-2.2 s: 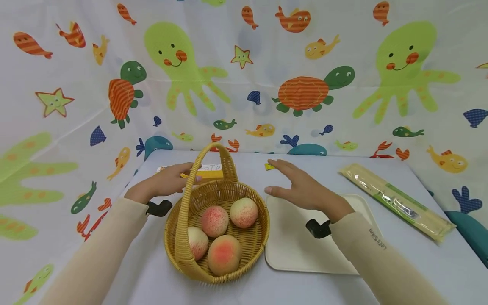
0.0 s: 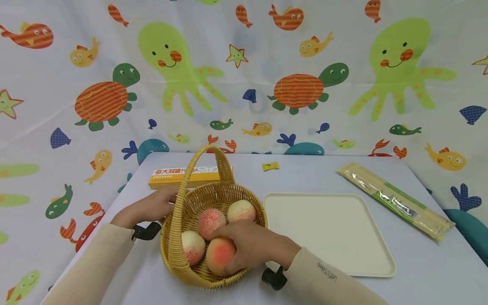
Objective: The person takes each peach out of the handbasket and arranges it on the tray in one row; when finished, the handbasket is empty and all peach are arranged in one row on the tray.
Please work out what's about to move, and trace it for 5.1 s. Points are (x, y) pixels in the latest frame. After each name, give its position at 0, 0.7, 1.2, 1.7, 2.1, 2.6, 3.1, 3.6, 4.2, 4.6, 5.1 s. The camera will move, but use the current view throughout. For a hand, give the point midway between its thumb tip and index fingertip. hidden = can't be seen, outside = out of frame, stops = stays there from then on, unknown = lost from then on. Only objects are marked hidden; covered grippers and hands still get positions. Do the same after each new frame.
smooth yellow-orange peach: (221, 256) (268, 212) (284, 212) (281, 219) (280, 219) stops
right hand: (210, 256) (259, 211) (276, 210) (274, 217) (271, 217) stops

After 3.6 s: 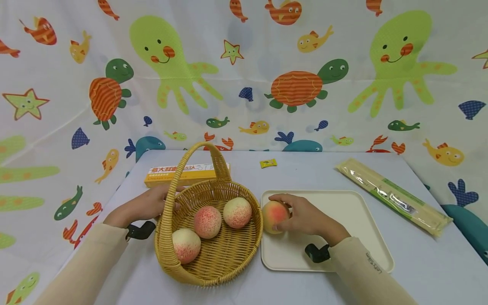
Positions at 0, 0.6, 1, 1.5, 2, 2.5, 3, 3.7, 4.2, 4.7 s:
right hand: (267, 215) (267, 214) (267, 215) (267, 214) (267, 213) (260, 203) (229, 207) (218, 220) (220, 222) (222, 222)

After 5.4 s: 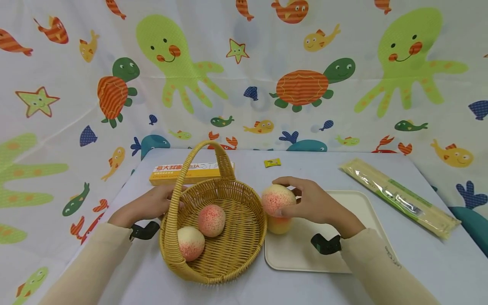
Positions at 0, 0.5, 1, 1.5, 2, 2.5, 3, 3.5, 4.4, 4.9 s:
cream and pink speckled peach: (278, 202) (303, 203) (308, 210) (309, 214) stops
right hand: (272, 199) (296, 197) (303, 205) (303, 209) stops

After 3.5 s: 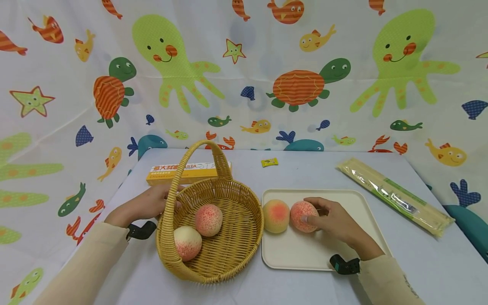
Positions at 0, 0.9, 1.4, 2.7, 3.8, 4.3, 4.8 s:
right hand: (300, 210) (301, 210) (300, 210) (301, 209) (288, 199) (235, 198) (202, 202)

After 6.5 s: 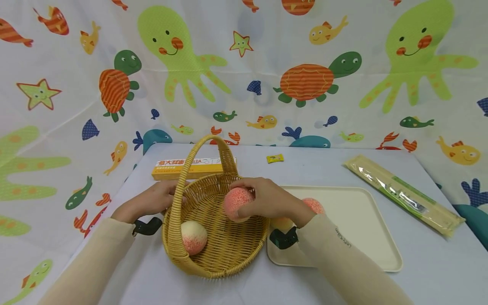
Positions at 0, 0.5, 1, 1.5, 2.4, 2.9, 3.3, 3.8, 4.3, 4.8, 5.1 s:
mostly pink speckled peach: (239, 204) (275, 197) (315, 199) (337, 200) (341, 208) stops
right hand: (227, 203) (267, 193) (307, 194) (330, 193) (336, 202) (335, 204) stops

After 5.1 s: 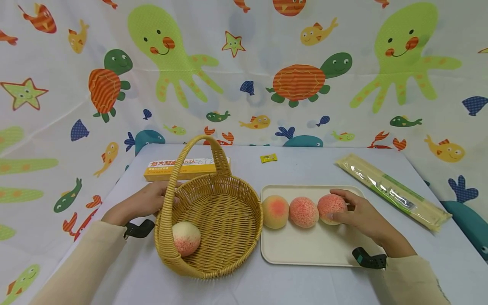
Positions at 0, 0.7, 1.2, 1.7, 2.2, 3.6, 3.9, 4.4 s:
right hand: (326, 203) (326, 203) (326, 204) (327, 201) (321, 185) (167, 225) (167, 237) (170, 248)

